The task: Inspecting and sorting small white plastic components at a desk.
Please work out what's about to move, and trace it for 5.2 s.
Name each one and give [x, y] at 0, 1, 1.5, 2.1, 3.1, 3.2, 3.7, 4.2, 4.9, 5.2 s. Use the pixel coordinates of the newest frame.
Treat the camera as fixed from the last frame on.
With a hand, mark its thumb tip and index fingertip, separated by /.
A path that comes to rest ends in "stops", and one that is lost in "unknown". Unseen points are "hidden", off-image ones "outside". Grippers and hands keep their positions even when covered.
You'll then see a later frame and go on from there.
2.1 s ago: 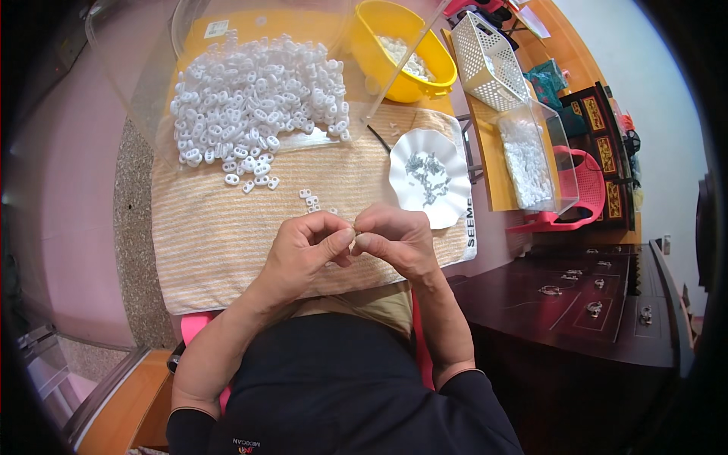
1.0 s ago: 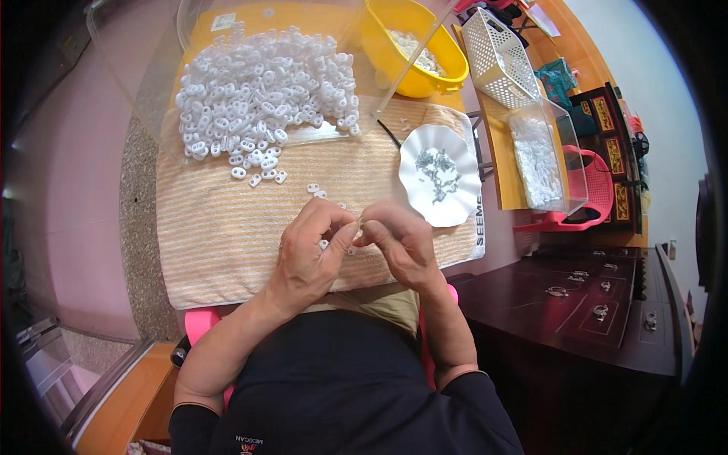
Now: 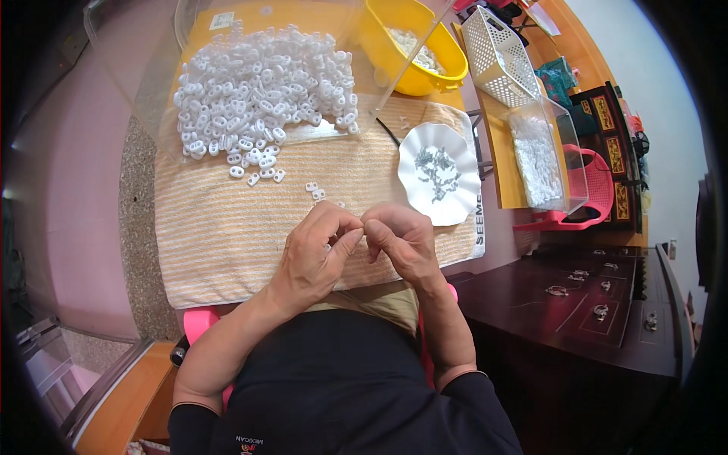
small white two-hole plastic insert: hidden [354, 226] hidden hidden hidden hidden hidden [342, 211] stops
left hand: [358, 234]/[353, 228] [350, 227]/[347, 222] [351, 229]/[350, 227] [351, 228]/[348, 225] [349, 227]/[347, 227] [350, 228]/[348, 226] [349, 222]/[349, 219] [341, 219]/[342, 207] stops
right hand: [370, 223]/[362, 228] [362, 224]/[354, 221] [402, 206]/[398, 207] [427, 179]/[429, 172] [422, 177]/[425, 173] [424, 179]/[426, 176] [425, 189]/[421, 181] [378, 209]/[378, 206] [355, 215]/[354, 212] [355, 215]/[354, 214]

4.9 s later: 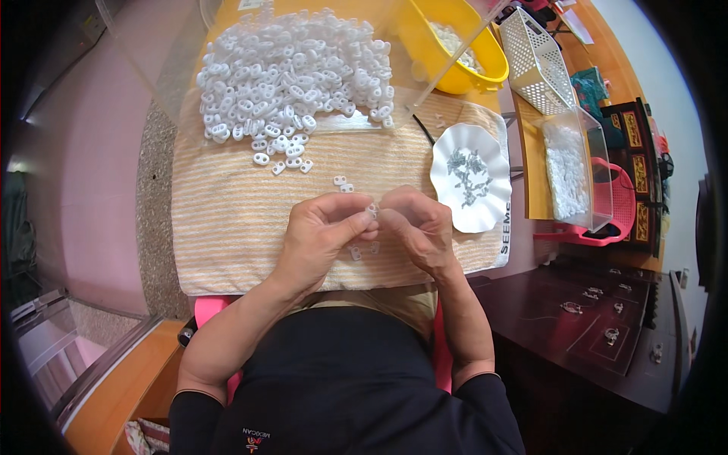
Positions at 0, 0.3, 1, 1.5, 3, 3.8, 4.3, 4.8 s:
small white two-hole plastic insert: [372, 210] [371, 208] [370, 210] [370, 212] [354, 193] stops
right hand: [384, 215]/[383, 211] [383, 215]/[383, 213] [380, 214]/[382, 213] [379, 214]/[379, 215] [356, 126]/[358, 117] [368, 138]/[368, 123] [373, 136]/[371, 126] [385, 153]/[376, 140]

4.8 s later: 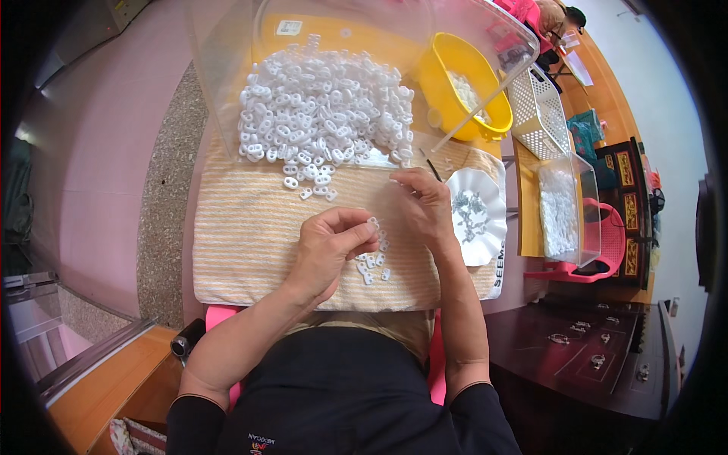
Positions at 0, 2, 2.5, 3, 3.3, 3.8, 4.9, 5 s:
white oval two-hole plastic shell: [395, 182] hidden [392, 208] [394, 202] [396, 202] [394, 200] [378, 215] [380, 216]
right hand: [400, 190]/[394, 177] [389, 212]/[383, 203] [395, 216]/[391, 202] [396, 207]/[390, 207] [396, 207]/[390, 206] [397, 206]/[393, 200] [380, 225]/[376, 208] [382, 225]/[377, 208]

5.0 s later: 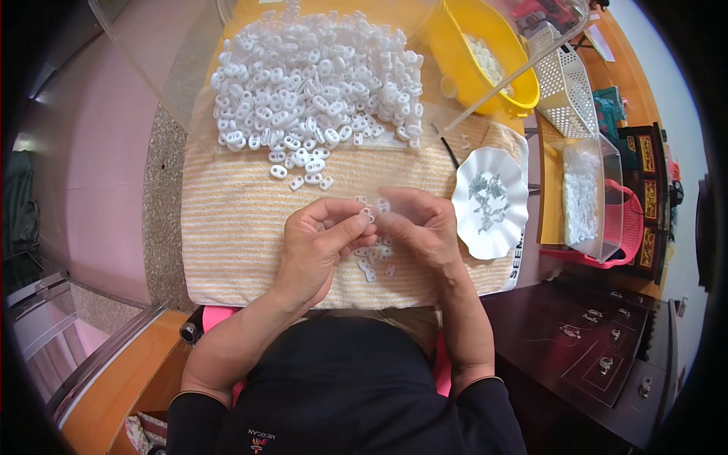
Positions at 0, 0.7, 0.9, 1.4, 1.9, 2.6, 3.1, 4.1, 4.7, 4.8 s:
small white two-hole plastic insert: [367, 215] [369, 215] [369, 216] [372, 216] [373, 218] [375, 218] [378, 222] [384, 236] hidden hidden
white oval two-hole plastic shell: [383, 206] [386, 207] [388, 208] [384, 214] [382, 217] [384, 217] [387, 223] [393, 238] hidden hidden
left hand: [362, 217]/[365, 209] [364, 217]/[366, 210] [362, 219]/[364, 210] [365, 220]/[365, 210] [366, 221]/[368, 213] [366, 220]/[371, 211] [368, 223]/[371, 216] [370, 237]/[363, 238] [379, 232]/[379, 227] [376, 232]/[377, 226]
right hand: [385, 217]/[380, 196] [388, 219]/[383, 197] [388, 222]/[384, 198] [386, 227]/[380, 204] [384, 229]/[376, 206] [384, 229]/[379, 204] [385, 235]/[380, 213] [379, 251]/[375, 226] [440, 203]/[443, 193] [503, 162]/[508, 153]

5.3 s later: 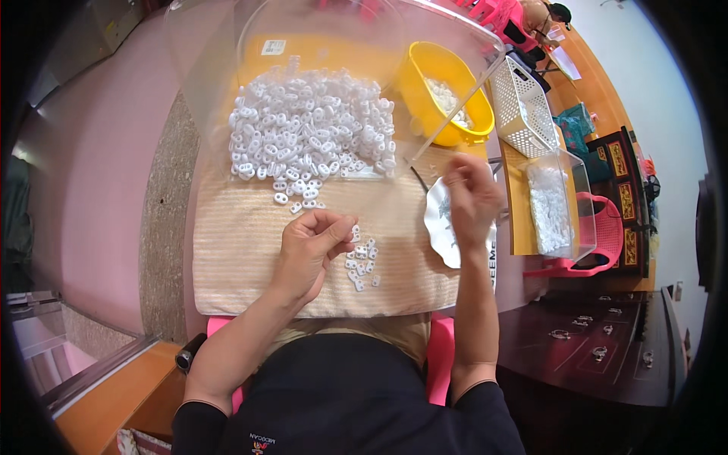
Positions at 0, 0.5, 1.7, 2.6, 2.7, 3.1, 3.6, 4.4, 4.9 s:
small white two-hole plastic insert: hidden hidden [359, 232] hidden hidden hidden [357, 229] [379, 250] [376, 251]
right hand: [450, 169]/[452, 160] [363, 184]/[368, 176] [371, 242]/[369, 226] [455, 227]/[454, 224] [455, 227]/[454, 225] [454, 232]/[454, 231] [451, 233]/[451, 227] [382, 259]/[385, 253] [384, 255]/[381, 257]

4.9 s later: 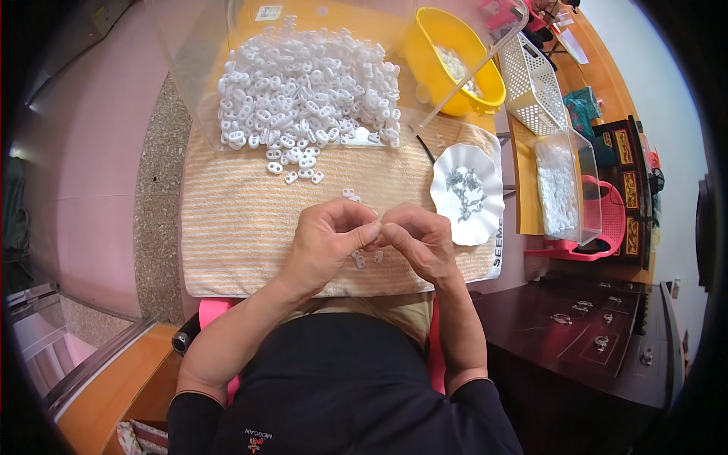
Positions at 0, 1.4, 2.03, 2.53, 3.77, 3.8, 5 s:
right hand: [387, 228]/[383, 231] [429, 204]/[430, 204] [385, 233]/[383, 223] [393, 222]/[391, 220] [385, 226]/[384, 225] stops

